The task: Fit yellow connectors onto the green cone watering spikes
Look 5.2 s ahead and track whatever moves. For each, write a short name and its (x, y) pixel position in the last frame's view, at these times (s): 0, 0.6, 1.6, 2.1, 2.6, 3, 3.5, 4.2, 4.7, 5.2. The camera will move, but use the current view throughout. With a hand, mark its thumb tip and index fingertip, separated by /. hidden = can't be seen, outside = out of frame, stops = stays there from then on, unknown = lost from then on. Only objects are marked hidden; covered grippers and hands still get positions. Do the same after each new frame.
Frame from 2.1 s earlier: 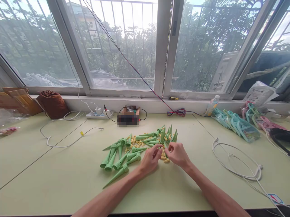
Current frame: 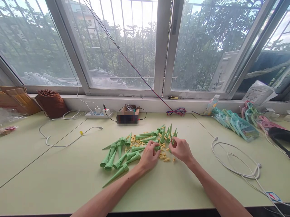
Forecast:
green cone watering spike: (157, 148) (155, 144) (154, 140) (155, 139) (156, 140) stops
small yellow connector: hidden hidden (162, 156) (160, 152) (160, 146) stops
left hand: (160, 150)/(161, 147) (157, 145)/(158, 144) (156, 145)/(154, 142) (157, 144)/(154, 138) (159, 145)/(158, 142) stops
right hand: (171, 144)/(174, 147) (167, 146)/(168, 153) (163, 157)/(164, 156) (161, 152)/(162, 152) (161, 149)/(160, 147) stops

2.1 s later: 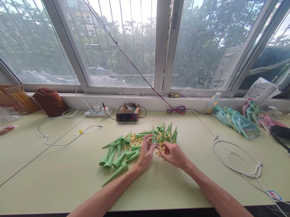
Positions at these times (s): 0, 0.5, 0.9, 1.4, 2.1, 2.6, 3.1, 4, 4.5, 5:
green cone watering spike: (154, 137) (156, 139) (157, 140) (157, 141) (158, 142) (157, 140) (157, 141) (158, 141) (157, 141) (157, 146)
small yellow connector: (160, 151) (160, 145) stops
right hand: (161, 151)/(162, 151) (161, 147)/(160, 146) (161, 147)/(161, 145) (162, 146)/(161, 146) (161, 147)/(160, 147) (161, 147)/(160, 144) (161, 145)/(160, 144) (160, 145)/(162, 152) (164, 143)/(162, 146) (163, 144)/(162, 148)

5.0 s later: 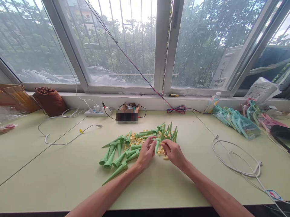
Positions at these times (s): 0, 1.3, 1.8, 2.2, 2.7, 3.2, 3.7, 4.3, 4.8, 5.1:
green cone watering spike: (157, 145) (155, 145) (159, 142) (160, 140) (156, 144) (158, 146) (159, 147) (156, 145) (160, 145) (161, 144)
left hand: (157, 140)/(158, 139) (153, 139)/(155, 143) (157, 145)/(157, 139) (156, 143)/(156, 138) (153, 138)/(155, 142) (158, 143)/(158, 140) (160, 146)/(159, 140) (154, 140)/(156, 153) (159, 144)/(158, 152) (161, 148)/(161, 148)
right hand: (163, 144)/(162, 147) (162, 145)/(160, 148) (163, 143)/(164, 149) (165, 142)/(164, 147) (163, 145)/(161, 148) (163, 143)/(163, 149) (163, 142)/(165, 150) (162, 145)/(161, 149) (164, 143)/(165, 150) (165, 143)/(167, 150)

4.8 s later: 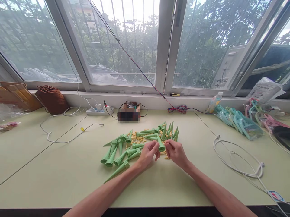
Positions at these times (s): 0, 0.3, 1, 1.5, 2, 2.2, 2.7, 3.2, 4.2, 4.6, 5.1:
green cone watering spike: (161, 145) (162, 143) (162, 141) (159, 148) (161, 150) (161, 148) (160, 143) (161, 146) (162, 142) (160, 143) (155, 150)
small yellow connector: (164, 143) (165, 143) (165, 142) (162, 144) (163, 145) (163, 145) (164, 144) (164, 144) (164, 142) (163, 143) (160, 149)
left hand: (160, 143)/(159, 151) (162, 147)/(163, 147) (161, 144)/(160, 140) (160, 141)/(160, 143) (163, 147)/(160, 144) (163, 148)/(161, 144) (156, 139)/(159, 141) (160, 144)/(160, 140) (160, 149)/(161, 142) (159, 146)/(158, 143) (155, 144)/(157, 146)
right hand: (166, 143)/(166, 149) (166, 142)/(168, 149) (167, 141)/(167, 148) (164, 144)/(164, 150) (165, 143)/(168, 151) (165, 143)/(168, 151) (166, 143)/(165, 149) (166, 143)/(168, 151) (165, 140)/(169, 148) (164, 141)/(167, 149) (162, 148)/(162, 154)

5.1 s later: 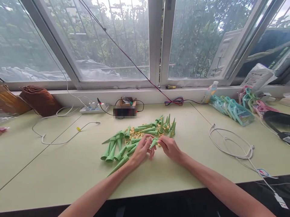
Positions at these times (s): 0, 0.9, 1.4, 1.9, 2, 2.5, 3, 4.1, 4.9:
small yellow connector: hidden hidden hidden hidden hidden (164, 143) (158, 139) (157, 140) (156, 140)
left hand: (153, 137)/(154, 139) (156, 145)/(156, 140) (153, 143)/(153, 138) stops
right hand: (159, 140)/(160, 146) (158, 139)/(162, 148) (164, 139)/(168, 145) (169, 147)/(169, 147) (170, 145)/(168, 146) (167, 145)/(166, 147) (160, 139)/(159, 141) stops

